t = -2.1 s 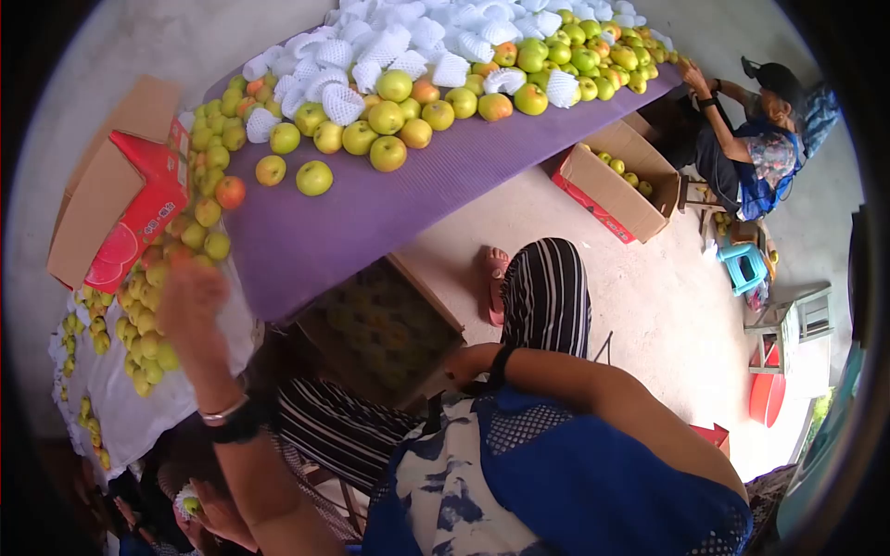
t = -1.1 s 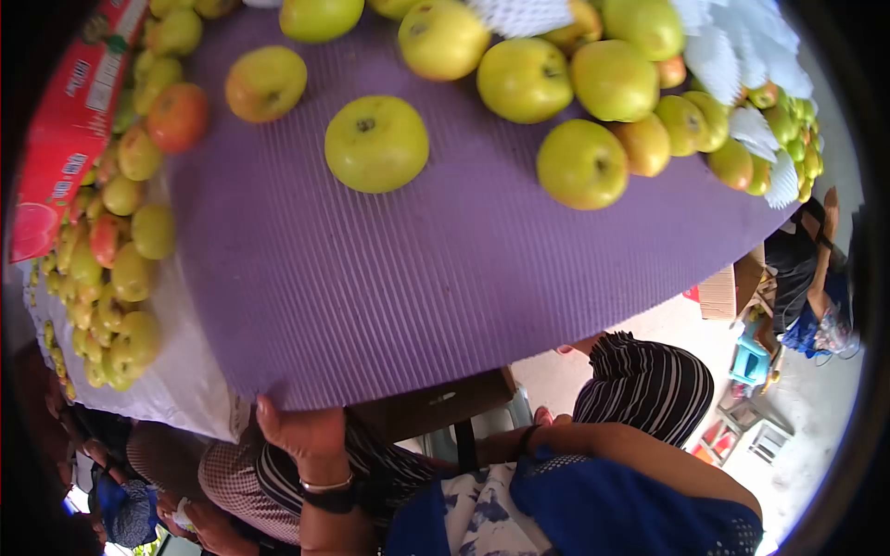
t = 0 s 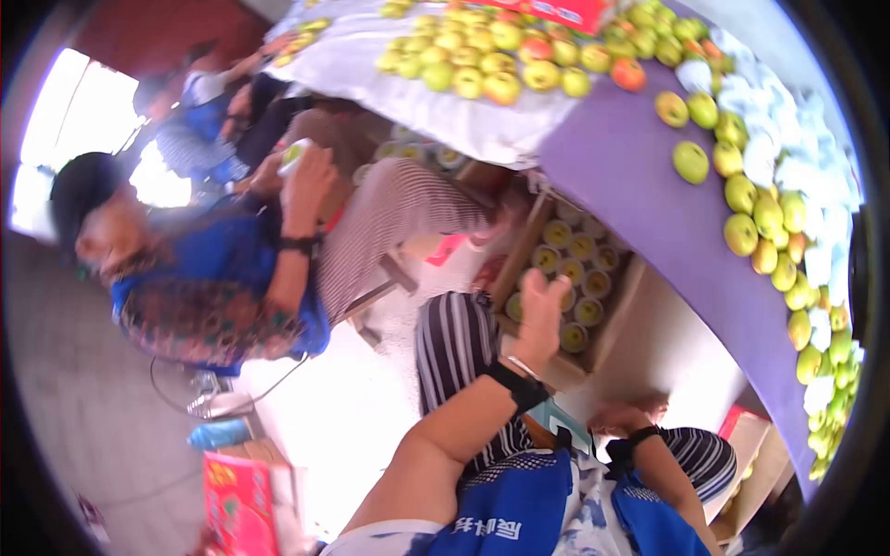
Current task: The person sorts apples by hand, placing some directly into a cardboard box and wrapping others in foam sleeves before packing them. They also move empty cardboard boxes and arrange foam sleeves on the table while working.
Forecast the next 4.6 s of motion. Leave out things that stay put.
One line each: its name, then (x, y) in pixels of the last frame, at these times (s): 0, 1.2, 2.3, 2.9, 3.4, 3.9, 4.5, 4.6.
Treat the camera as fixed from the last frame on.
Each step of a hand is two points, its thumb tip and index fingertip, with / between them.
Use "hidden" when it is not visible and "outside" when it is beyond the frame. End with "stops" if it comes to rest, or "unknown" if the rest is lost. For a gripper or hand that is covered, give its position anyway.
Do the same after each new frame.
cardboard box of foam-wrapped apples: (567, 282) (600, 335) (669, 389) (680, 372) stops
cardboard box of loose apples: (751, 473) (751, 473) (751, 473) (750, 488) (746, 483) (712, 489) (716, 503) (716, 503)
left hand: (561, 276)/(550, 274) (573, 304)/(564, 297) (671, 412)/(665, 389) (630, 417)/(631, 413) (639, 404)/(634, 406) (642, 409)/(638, 411) (660, 405)/(658, 404) (661, 400)/(660, 400)
right hand: (589, 423)/(589, 422) (667, 343)/(670, 340) (764, 473)/(763, 461) (723, 499)/(739, 497) (720, 493)/(717, 492) (674, 494)/(672, 492) (823, 396)/(831, 402) (824, 387)/(831, 396)

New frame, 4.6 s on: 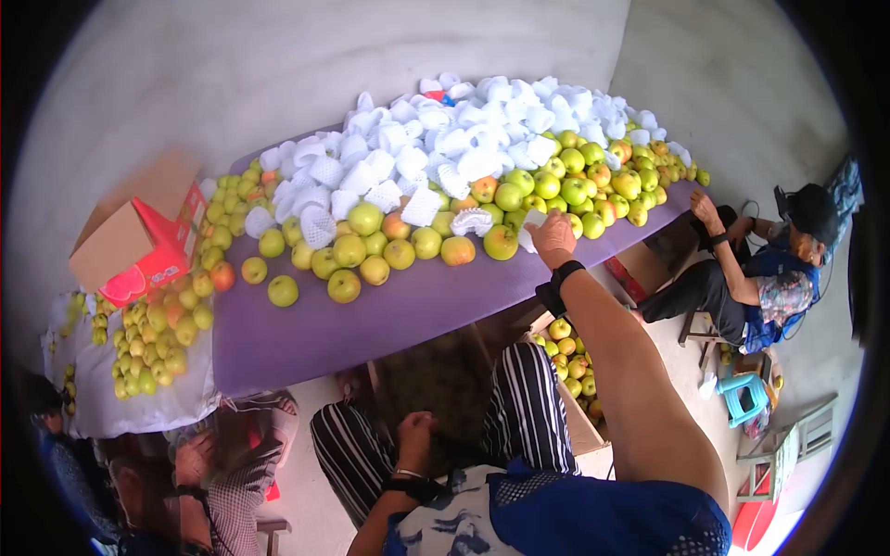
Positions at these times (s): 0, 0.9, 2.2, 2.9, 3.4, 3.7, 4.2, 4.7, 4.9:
white foam net sleeve: (531, 229) (452, 399) (455, 398) (453, 360) (454, 376) (446, 379) (413, 394) (413, 418) (418, 419)
left hand: (428, 416)/(432, 415) (437, 407)/(436, 396) (445, 407)/(433, 408) (447, 370)/(441, 362) (443, 393)/(451, 381) (447, 402)/(447, 390) (428, 409)/(431, 401) (414, 405)/(418, 401) (410, 392)/(417, 406)
right hand: (530, 227)/(549, 215) (464, 406)/(463, 393) (471, 396)/(473, 393) (471, 387)/(470, 375) (462, 418)/(466, 400) (444, 412)/(436, 401) (425, 418)/(427, 415) (429, 438)/(431, 439) (434, 436)/(436, 437)

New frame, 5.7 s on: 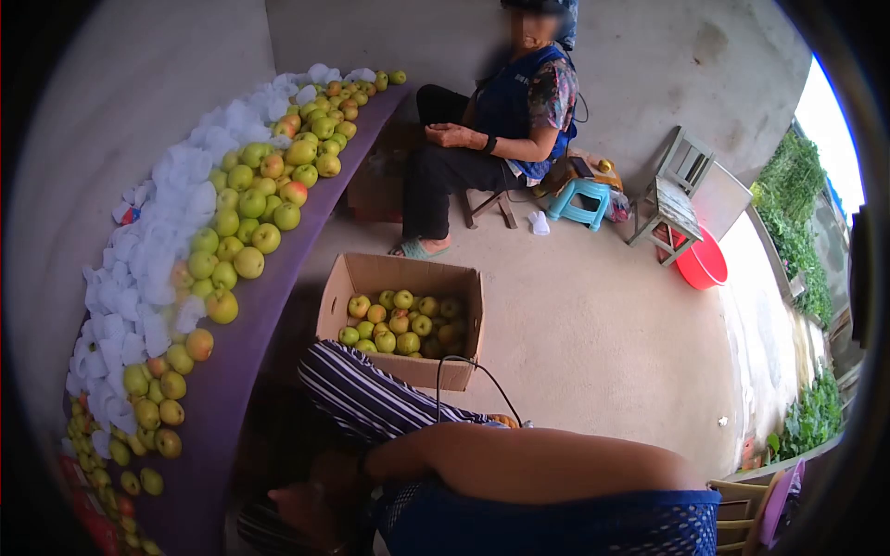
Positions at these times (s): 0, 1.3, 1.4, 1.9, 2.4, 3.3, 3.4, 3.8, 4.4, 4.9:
white foam net sleeve: hidden (300, 475) (299, 477) (288, 486) (294, 470) (305, 469) (306, 467) (307, 463) (270, 484) (285, 475)
yellow-green apple: hidden hidden hidden hidden hidden (431, 329) (430, 326) (390, 303) (284, 436) (306, 473)
left hand: (270, 492)/(289, 494) (282, 487)/(283, 484) (284, 487)/(283, 483) (272, 491)/(274, 488) (276, 484)/(284, 483) (291, 477)/(293, 478) (291, 475)/(293, 477) (289, 477)/(292, 477) (271, 504)/(263, 479) (276, 497)/(270, 471)
right hand: (324, 494)/(325, 488) (326, 493)/(319, 485) (328, 493)/(320, 485) (318, 489)/(308, 471) (390, 314)/(393, 312) (421, 331)/(438, 323) (420, 329)/(431, 322) (406, 307)/(380, 287) (289, 448)/(276, 427) (305, 470)/(287, 451)

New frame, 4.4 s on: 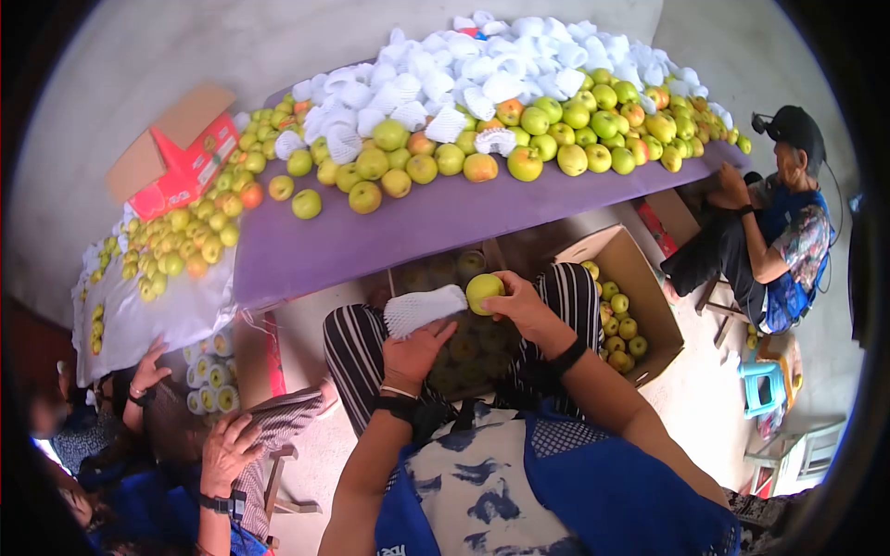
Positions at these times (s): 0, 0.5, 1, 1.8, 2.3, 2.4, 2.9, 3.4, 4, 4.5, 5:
white foam net sleeve: (423, 309) (438, 315) (425, 306) (439, 308) (454, 310) (455, 309) (444, 314) (443, 307) (441, 310) (450, 313) (455, 313)
yellow-green apple: (485, 293) (454, 332) (476, 326) (452, 313) (462, 304) (462, 306) (450, 321) (443, 314) (435, 319) (444, 321) (450, 322)
left hand: (401, 320)/(421, 300) (410, 320)/(430, 300) (406, 314)/(415, 306) (440, 320)/(435, 321) (449, 328)/(447, 323) (448, 329)/(446, 324) (448, 323)/(441, 312) (441, 323)/(429, 309) (436, 317)/(434, 303) (439, 317)/(433, 306) (451, 324)/(442, 301)
right hand: (482, 305)/(483, 280) (459, 329)/(462, 303) (474, 342)/(476, 316) (461, 315)/(445, 310) (457, 320)/(462, 295) (458, 322)/(467, 290) (453, 336)/(450, 298) (464, 313)/(464, 307) (464, 309)/(468, 294) (468, 299)/(473, 296) (463, 303)/(461, 292)

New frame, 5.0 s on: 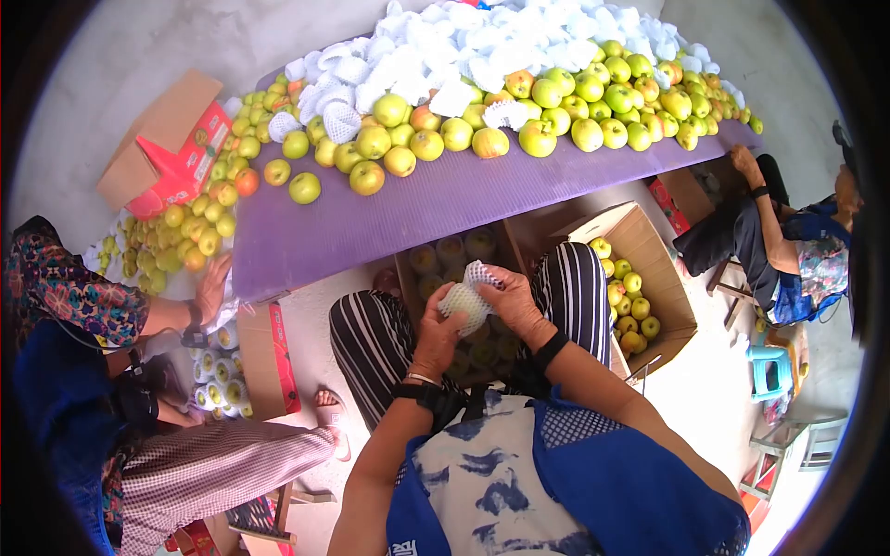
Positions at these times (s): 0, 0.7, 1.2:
white foam net sleeve: (467, 299) (448, 290) (452, 296)
yellow-green apple: (462, 309) (450, 293) (453, 295)
left hand: (463, 312)/(453, 286) (434, 305)/(440, 284) (437, 306)/(439, 279)
right hand: (476, 289)/(473, 276) (459, 322)/(443, 310) (478, 295)/(481, 280)

